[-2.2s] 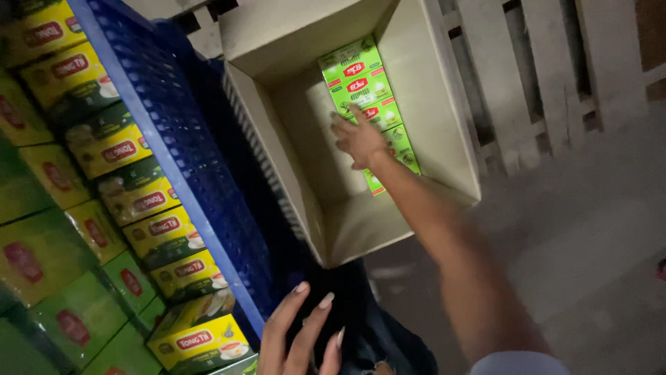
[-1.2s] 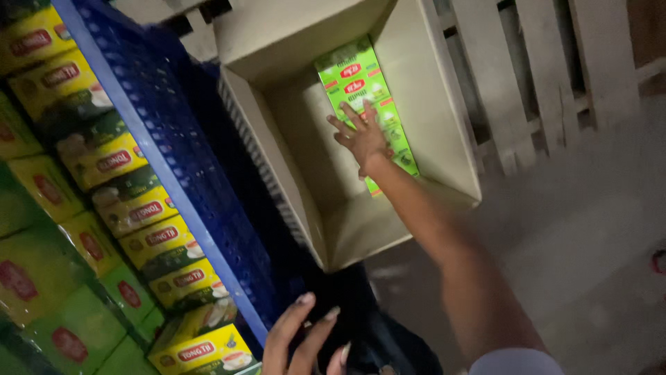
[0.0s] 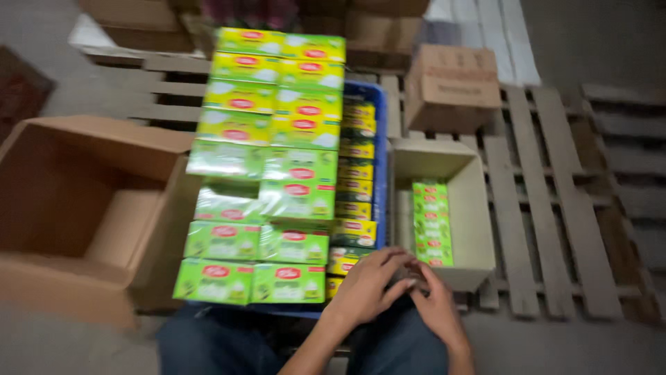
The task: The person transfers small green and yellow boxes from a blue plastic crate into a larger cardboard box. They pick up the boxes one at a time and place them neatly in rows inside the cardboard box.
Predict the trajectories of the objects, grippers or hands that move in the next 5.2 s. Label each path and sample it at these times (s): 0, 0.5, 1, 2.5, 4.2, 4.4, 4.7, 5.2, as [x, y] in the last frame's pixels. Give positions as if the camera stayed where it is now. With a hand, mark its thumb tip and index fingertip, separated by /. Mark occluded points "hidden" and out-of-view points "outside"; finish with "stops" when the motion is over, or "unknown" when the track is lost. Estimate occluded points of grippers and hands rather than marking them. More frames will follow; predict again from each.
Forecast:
green tea box: [226, 161] [226, 161] [239, 159] [398, 264] [391, 199] stops
left hand: [411, 282]/[414, 259] [206, 183]/[199, 174] [205, 149]/[206, 137] [388, 259]/[380, 235] unknown
right hand: [409, 284]/[411, 262] [385, 275]/[392, 262] [398, 267]/[405, 251] [444, 295]/[452, 262] [398, 204]/[395, 192] [395, 205]/[394, 198] [393, 204]/[392, 200] [391, 205]/[388, 202]

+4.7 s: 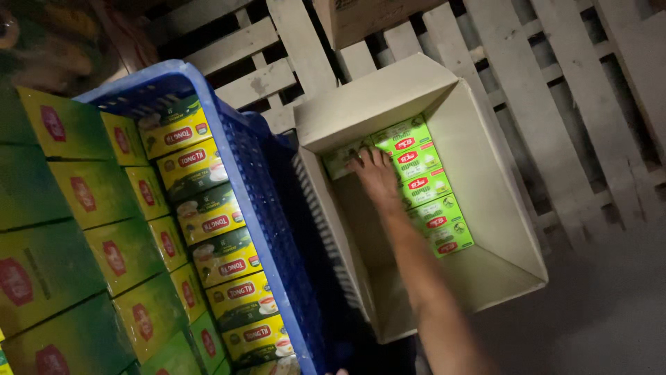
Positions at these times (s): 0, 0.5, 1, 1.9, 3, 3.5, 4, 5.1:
green tea box: outside outside outside outside outside outside outside [357, 195]
right hand: [356, 170]/[353, 164] [353, 176]/[348, 174] [359, 190]/[347, 172] outside [387, 332]/[395, 335] [384, 336]/[386, 334] outside [379, 208]/[361, 178]

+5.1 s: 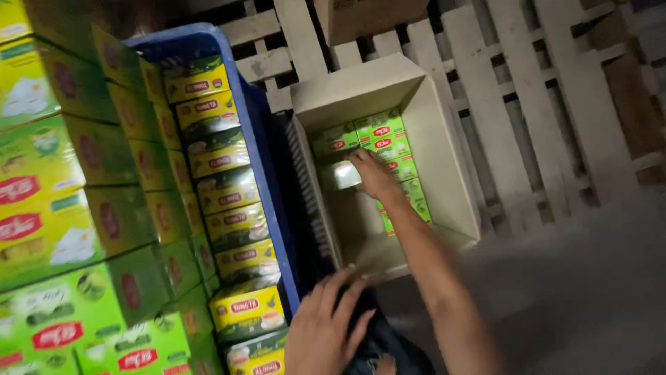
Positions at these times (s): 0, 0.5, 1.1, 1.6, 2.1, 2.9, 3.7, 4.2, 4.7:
left hand: [373, 312]/[364, 282] [374, 309]/[367, 281] [375, 314]/[367, 285] [373, 316]/[368, 288] [366, 309]/[367, 290] [372, 314]/[366, 281] outside [76, 355]/outside [110, 307]/outside
right hand: [361, 189]/[347, 160] [352, 173]/[332, 151] [350, 179]/[335, 150] [350, 179]/[339, 150] [365, 172]/[339, 151] [357, 176]/[351, 153] [339, 314]/[324, 296] [332, 295]/[330, 278] [316, 309]/[317, 290]

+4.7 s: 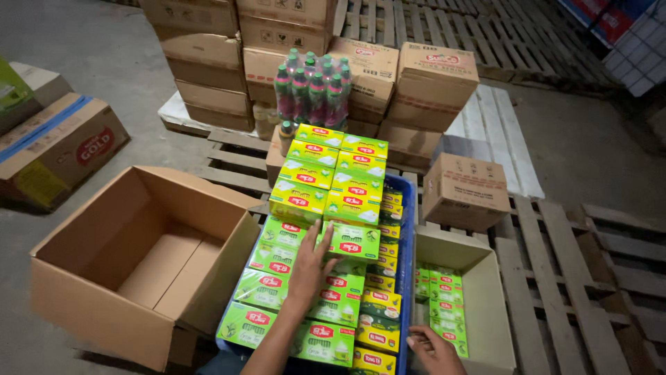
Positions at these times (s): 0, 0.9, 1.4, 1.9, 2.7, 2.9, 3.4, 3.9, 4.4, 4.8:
green tea box: [352, 242] [351, 244] [375, 265] [468, 342] [452, 306] [427, 301] [411, 299] [413, 301] [413, 300] [409, 304]
left hand: [338, 259]/[332, 224] [339, 267]/[336, 224] [349, 280]/[359, 239] [432, 356]/[446, 312] [438, 342]/[440, 318] [439, 340]/[440, 318] stops
right hand: [410, 339]/[409, 333] [411, 342]/[408, 333] [431, 343]/[430, 330] outside/[484, 331] [450, 330]/[457, 303] [428, 323]/[429, 297] [412, 318]/[409, 296] [413, 319]/[408, 296] [417, 318]/[411, 297] [407, 321]/[404, 318]

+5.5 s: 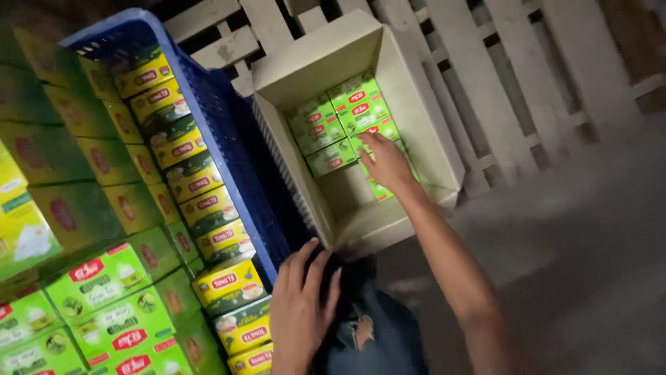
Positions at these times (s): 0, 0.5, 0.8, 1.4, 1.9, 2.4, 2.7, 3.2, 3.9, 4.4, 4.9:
green tea box: outside outside outside outside outside outside outside outside outside outside [359, 306]
open pale cardboard box: [356, 138] [351, 140] [369, 136] [378, 136] [383, 139] stops
left hand: [339, 272]/[330, 250] [343, 273]/[335, 257] [343, 275]/[335, 258] [346, 274]/[337, 255] [342, 348]/[344, 315] outside outside outside outside outside [365, 314]/[327, 259]
right hand: [364, 153]/[359, 136] [441, 154]/[443, 158] [462, 149]/[462, 150] [463, 158]/[479, 141] [367, 218]/[359, 195] [276, 338]/[274, 318] [270, 325]/[265, 306] [277, 302]/[269, 292] [284, 310]/[275, 303] [348, 359]/[337, 294] [381, 304]/[359, 249]

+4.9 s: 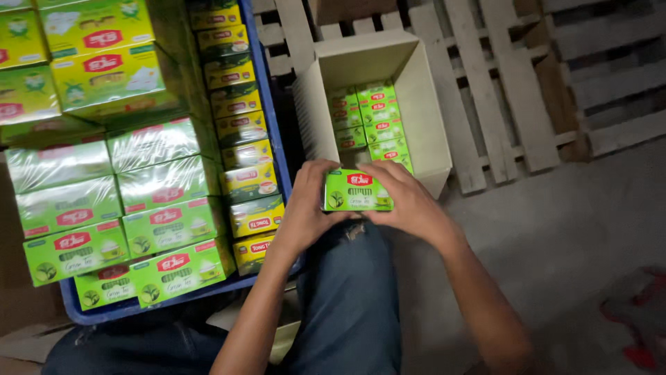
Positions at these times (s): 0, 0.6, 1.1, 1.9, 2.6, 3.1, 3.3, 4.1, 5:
green tea box: [359, 191] [375, 150] [350, 156] [350, 159] [349, 154] [356, 148] [356, 148] hidden hidden
left hand: [355, 219]/[337, 164] [347, 202]/[338, 166] [344, 199]/[337, 169] [342, 200]/[340, 178] [340, 199]/[339, 175] [333, 192]/[340, 174] [327, 191]/[340, 175] [120, 304]/[132, 276] [174, 295]/[121, 260]
right hand: [367, 216]/[360, 167] [385, 169]/[379, 140] [360, 174]/[347, 156] [343, 166]/[354, 170] [355, 166]/[349, 162] [363, 171]/[347, 156] [385, 168]/[372, 150] [297, 206]/[293, 194] [305, 197]/[298, 187]

